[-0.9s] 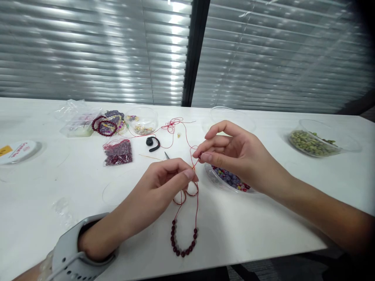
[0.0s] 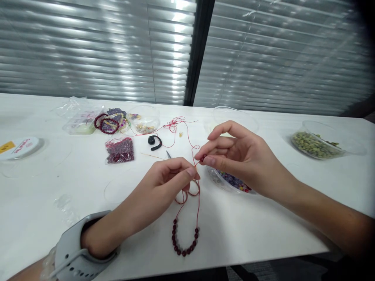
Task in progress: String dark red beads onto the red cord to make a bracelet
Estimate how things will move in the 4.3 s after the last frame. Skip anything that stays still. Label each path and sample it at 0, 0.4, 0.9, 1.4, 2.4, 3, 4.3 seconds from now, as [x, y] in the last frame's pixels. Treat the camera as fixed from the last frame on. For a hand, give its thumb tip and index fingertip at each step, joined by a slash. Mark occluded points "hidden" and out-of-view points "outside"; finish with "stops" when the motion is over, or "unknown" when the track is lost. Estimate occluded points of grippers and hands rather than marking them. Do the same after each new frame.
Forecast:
left hand: [198, 169]/[199, 186] [201, 168]/[200, 185] [202, 172]/[202, 186] [200, 170]/[201, 183] [199, 164]/[200, 187] [200, 165]/[203, 187] [191, 163]/[196, 180]
right hand: [205, 158]/[212, 142] [207, 159]/[213, 141] [208, 162]/[210, 137] [209, 161]/[212, 136] [208, 166]/[208, 144] [209, 171]/[216, 145] [203, 167]/[203, 165]

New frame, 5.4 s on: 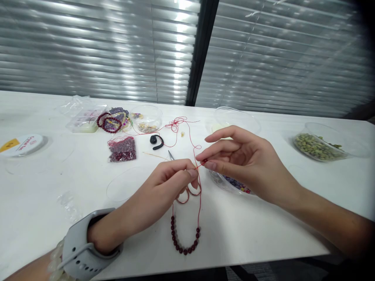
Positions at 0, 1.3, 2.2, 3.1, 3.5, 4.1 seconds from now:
dark red bead: [204, 162] [205, 167] [200, 173] hidden hidden hidden
left hand: [197, 170]/[194, 194] [194, 174]/[194, 192] [200, 171]/[200, 198] [203, 168]/[199, 178] [198, 167]/[194, 174] [200, 169]/[194, 168]
right hand: [208, 163]/[207, 143] [209, 171]/[200, 154] [214, 172]/[201, 183] [222, 141]/[218, 136] [243, 155]/[242, 164] [244, 157]/[246, 166]

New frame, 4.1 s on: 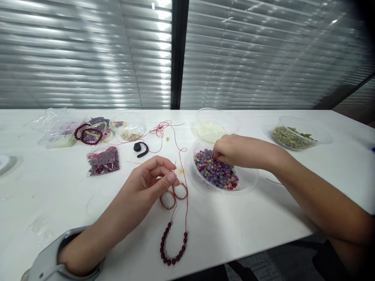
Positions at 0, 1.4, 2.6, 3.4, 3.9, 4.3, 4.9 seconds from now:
dark red bead: hidden [187, 166] [184, 164] [183, 169] [183, 182] [179, 190] hidden
left hand: [180, 173]/[176, 172] [181, 176]/[177, 186] [178, 176]/[174, 186] [180, 175]/[177, 185] [186, 181]/[179, 192] [180, 170]/[184, 181] [185, 175]/[184, 184]
right hand: [226, 155]/[229, 164] [186, 174]/[187, 170] [185, 166]/[178, 169] [183, 173]/[179, 174] [189, 186]/[195, 196] [192, 180]/[211, 186] [221, 149]/[216, 153]

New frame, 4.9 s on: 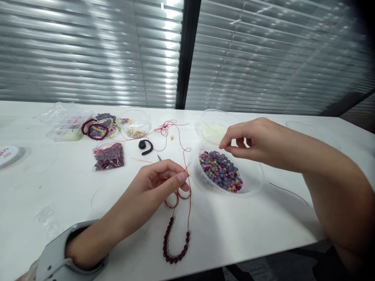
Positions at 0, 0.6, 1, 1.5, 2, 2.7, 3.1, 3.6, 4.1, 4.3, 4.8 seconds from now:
dark red bead: hidden hidden hidden hidden hidden hidden hidden hidden [209, 149] [210, 149] [200, 160]
left hand: [191, 174]/[189, 183] [192, 176]/[190, 186] [191, 176]/[189, 185] [193, 177]/[190, 187] [193, 178]/[189, 189] [193, 178]/[189, 189] [193, 176]/[189, 188] [193, 176]/[190, 188] [192, 177]/[190, 188] [191, 176]/[189, 187] [194, 181]/[192, 193]
right hand: [227, 150]/[221, 154] [243, 172]/[242, 174] [234, 168]/[233, 173] [225, 166]/[219, 176] [214, 157]/[209, 168] [216, 154]/[213, 167] [219, 154]/[213, 159] [214, 151]/[217, 158] [208, 153]/[206, 155] [205, 159]/[201, 158] [200, 163]/[197, 164]

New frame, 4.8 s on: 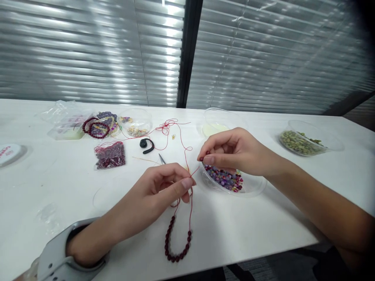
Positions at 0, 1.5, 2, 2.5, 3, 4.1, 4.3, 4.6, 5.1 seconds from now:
dark red bead: [202, 159] [194, 159] [195, 157] [193, 159] [191, 161] [189, 171] hidden hidden hidden
left hand: [196, 180]/[193, 193] [192, 170]/[189, 184] [192, 171]/[188, 183] [192, 171]/[188, 183] [189, 174]/[188, 183] [192, 177]/[191, 191] [195, 180]/[193, 193] [196, 180]/[193, 195] [189, 178]/[185, 193]
right hand: [202, 162]/[199, 164] [195, 157]/[194, 167] [195, 156]/[194, 166] [195, 158]/[193, 167] [191, 161]/[191, 169] [196, 174]/[194, 180] [197, 181]/[202, 186] [197, 181]/[209, 186] [196, 182]/[205, 189]

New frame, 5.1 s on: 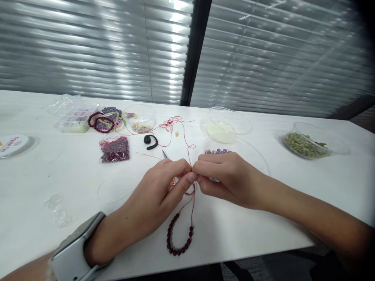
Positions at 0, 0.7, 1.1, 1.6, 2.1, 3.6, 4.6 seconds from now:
dark red bead: hidden hidden hidden hidden [201, 158] [196, 157] [193, 164]
left hand: [193, 174]/[189, 189] [185, 174]/[189, 178] [185, 174]/[187, 181] [180, 170]/[184, 179] [184, 162]/[181, 170] [191, 165]/[184, 167] [191, 166]/[185, 167]
right hand: [200, 179]/[209, 186] [198, 178]/[210, 184] [197, 179]/[206, 186] [197, 175]/[199, 183] [200, 161]/[186, 160] [199, 159]/[193, 156] [194, 169]/[187, 164]

